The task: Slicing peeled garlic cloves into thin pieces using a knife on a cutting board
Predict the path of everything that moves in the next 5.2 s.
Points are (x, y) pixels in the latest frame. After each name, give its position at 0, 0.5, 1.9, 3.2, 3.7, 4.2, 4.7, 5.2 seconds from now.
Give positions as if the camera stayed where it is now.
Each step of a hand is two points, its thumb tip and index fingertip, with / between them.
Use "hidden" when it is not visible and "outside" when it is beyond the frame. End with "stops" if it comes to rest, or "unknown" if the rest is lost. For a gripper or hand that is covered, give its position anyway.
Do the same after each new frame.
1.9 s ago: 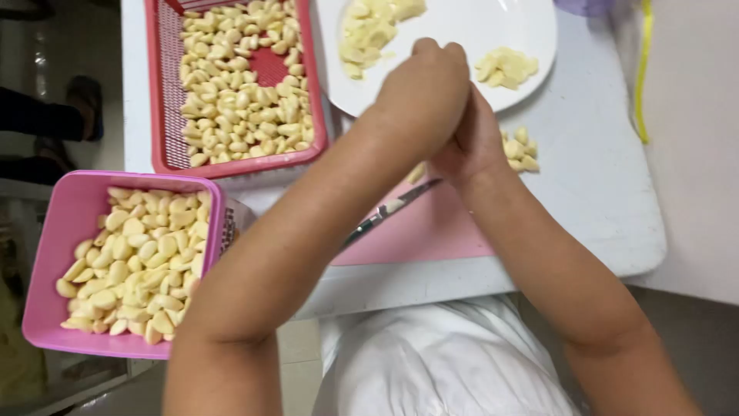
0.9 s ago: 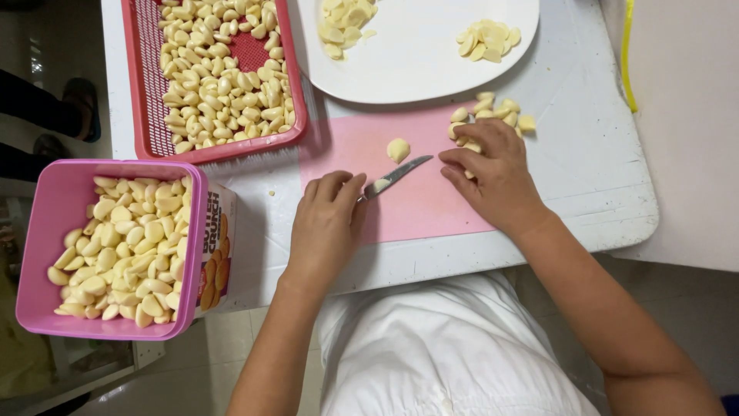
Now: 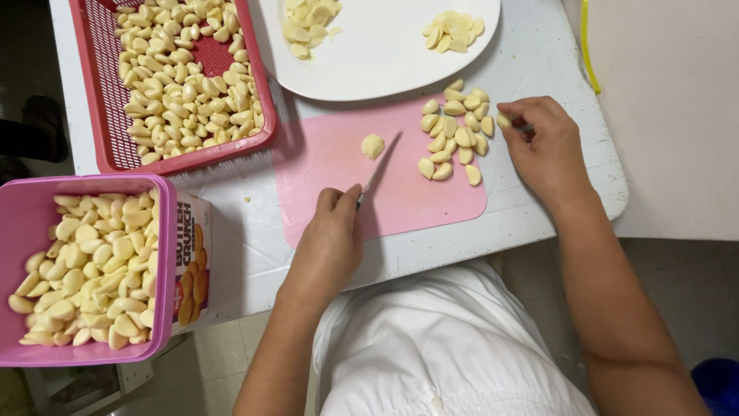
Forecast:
small steel knife: (368, 188) (345, 197) (332, 205) (337, 202) (338, 201) (338, 185) stops
peeled garlic clove: (503, 120) (483, 126) stops
peeled garlic clove: (442, 171) (442, 160) (387, 189) (385, 188) (384, 186) (386, 174) stops
left hand: (350, 220)/(355, 188) (334, 232)/(336, 200) (351, 264)/(360, 227) (353, 263)/(362, 224) (353, 263)/(363, 222) (354, 247)/(363, 206) (351, 256)/(360, 212) (351, 249)/(362, 208)
right hand: (509, 128)/(501, 107) (447, 172)/(443, 144) (380, 191)/(383, 176) (381, 190)/(383, 177) (381, 190)/(383, 177) (380, 179)/(384, 164) stops

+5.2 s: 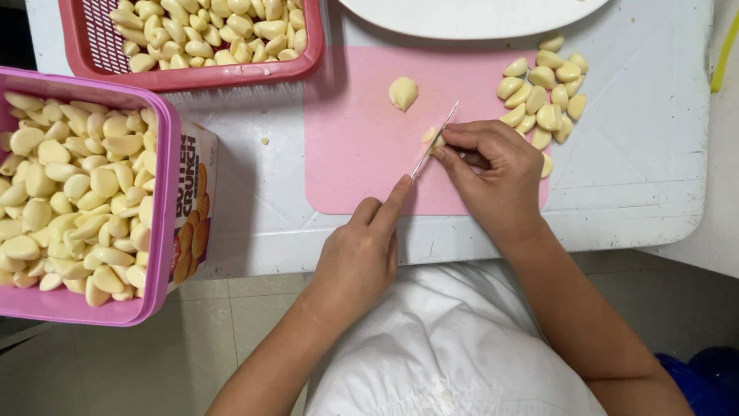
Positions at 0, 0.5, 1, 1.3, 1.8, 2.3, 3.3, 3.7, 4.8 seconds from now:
small steel knife: (420, 165) (423, 158) (418, 163) (416, 174) (420, 167) (428, 149) (415, 176) stops
left hand: (386, 226)/(409, 181) (390, 218)/(411, 172) (383, 228)/(403, 181) (381, 236)/(404, 188) (385, 230)/(408, 181) (395, 211)/(418, 162) (379, 239)/(402, 191) (384, 229)/(407, 182) (378, 228)/(399, 183)

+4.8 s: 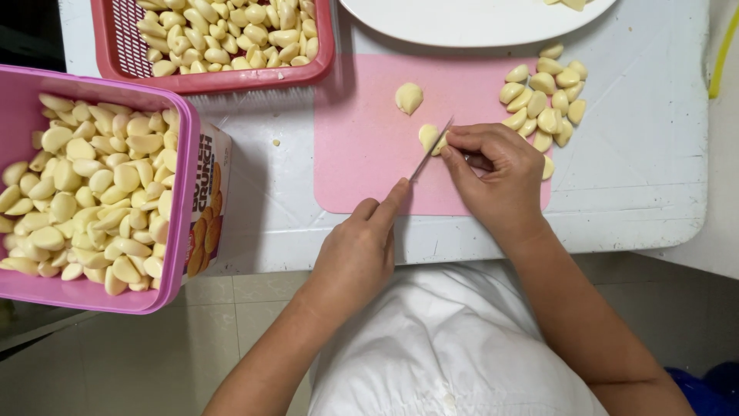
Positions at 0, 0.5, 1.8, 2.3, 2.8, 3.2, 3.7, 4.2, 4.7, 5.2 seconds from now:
small steel knife: (419, 171) (421, 173) (431, 156) (419, 171) (421, 177) (420, 177) (428, 164) (435, 152) (418, 175) (421, 180)
left hand: (383, 227)/(404, 183) (387, 235)/(408, 189) (398, 215)/(420, 168) (384, 228)/(405, 183) (388, 237)/(408, 190) (386, 239)/(409, 190) (394, 223)/(417, 176) (400, 212)/(422, 164) (386, 236)/(404, 188) (386, 242)/(409, 194)

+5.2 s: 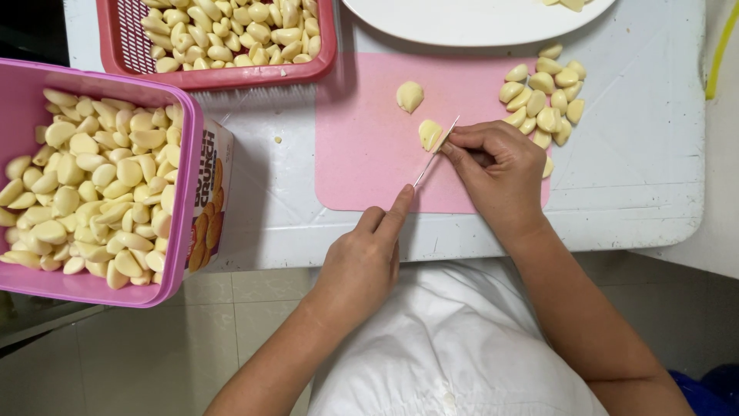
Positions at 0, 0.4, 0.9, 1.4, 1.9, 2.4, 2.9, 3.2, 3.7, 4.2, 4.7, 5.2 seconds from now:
small steel knife: (421, 177) (427, 166) (435, 151) (415, 175) (419, 179) (420, 175) (424, 167) (428, 161) (435, 150) (429, 159) (402, 158) (395, 160)
peeled garlic clove: (433, 136) (433, 137) (433, 136) (433, 135) (431, 136) (432, 136) (432, 136) (431, 135) (431, 136) (432, 136) (416, 120) (407, 118)
left hand: (387, 239)/(410, 190) (393, 226)/(416, 179) (400, 211)/(424, 163) (383, 228)/(402, 185) (385, 238)/(405, 191) (382, 234)/(406, 187) (389, 222)/(413, 179) (392, 217)/(415, 175) (398, 207)/(422, 165) (388, 217)/(413, 171) (366, 207)/(388, 167) (367, 206)/(384, 164)
right hand: (445, 142)/(452, 137) (445, 142)/(453, 134) (445, 142)/(453, 134) (446, 142)/(452, 137) (445, 143)/(453, 139) (447, 142)/(452, 136) (445, 142)/(453, 134) (446, 142)/(452, 136) (444, 142)/(451, 133) (445, 144)/(452, 131) (441, 152)/(445, 145) (542, 31)/(554, 6)

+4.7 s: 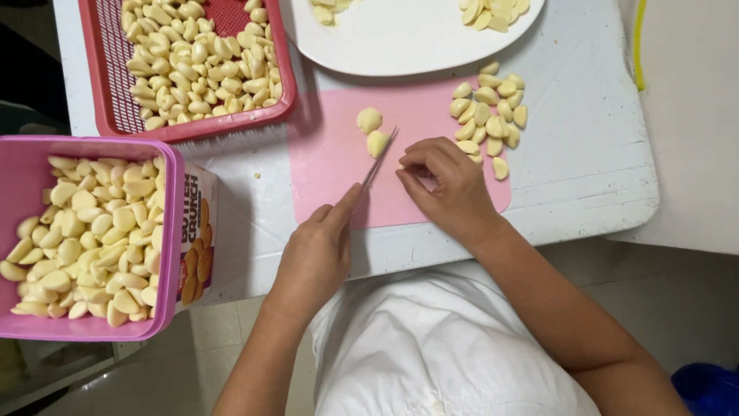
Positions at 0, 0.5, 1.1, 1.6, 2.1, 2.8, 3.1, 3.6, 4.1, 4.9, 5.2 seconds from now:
small steel knife: (368, 178) (363, 181) (369, 181) (376, 186) (379, 186) (381, 183) (381, 182) (382, 180) (381, 185) (387, 172) (385, 176)
peeled garlic clove: hidden (450, 151) (402, 151) (400, 154) (402, 156) (401, 156) stops
left hand: (342, 226)/(358, 187) (343, 225)/(354, 186) (353, 227)/(361, 186) (358, 239)/(369, 198) (360, 244)/(371, 200) (361, 239)/(373, 196) (360, 236)/(373, 195) (361, 237)/(374, 192) (359, 243)/(372, 197) (366, 228)/(378, 184) (362, 233)/(376, 187)
right hand: (402, 168)/(403, 162) (472, 54)/(476, 33) (396, 164)/(394, 145) (396, 163)/(398, 154) stops

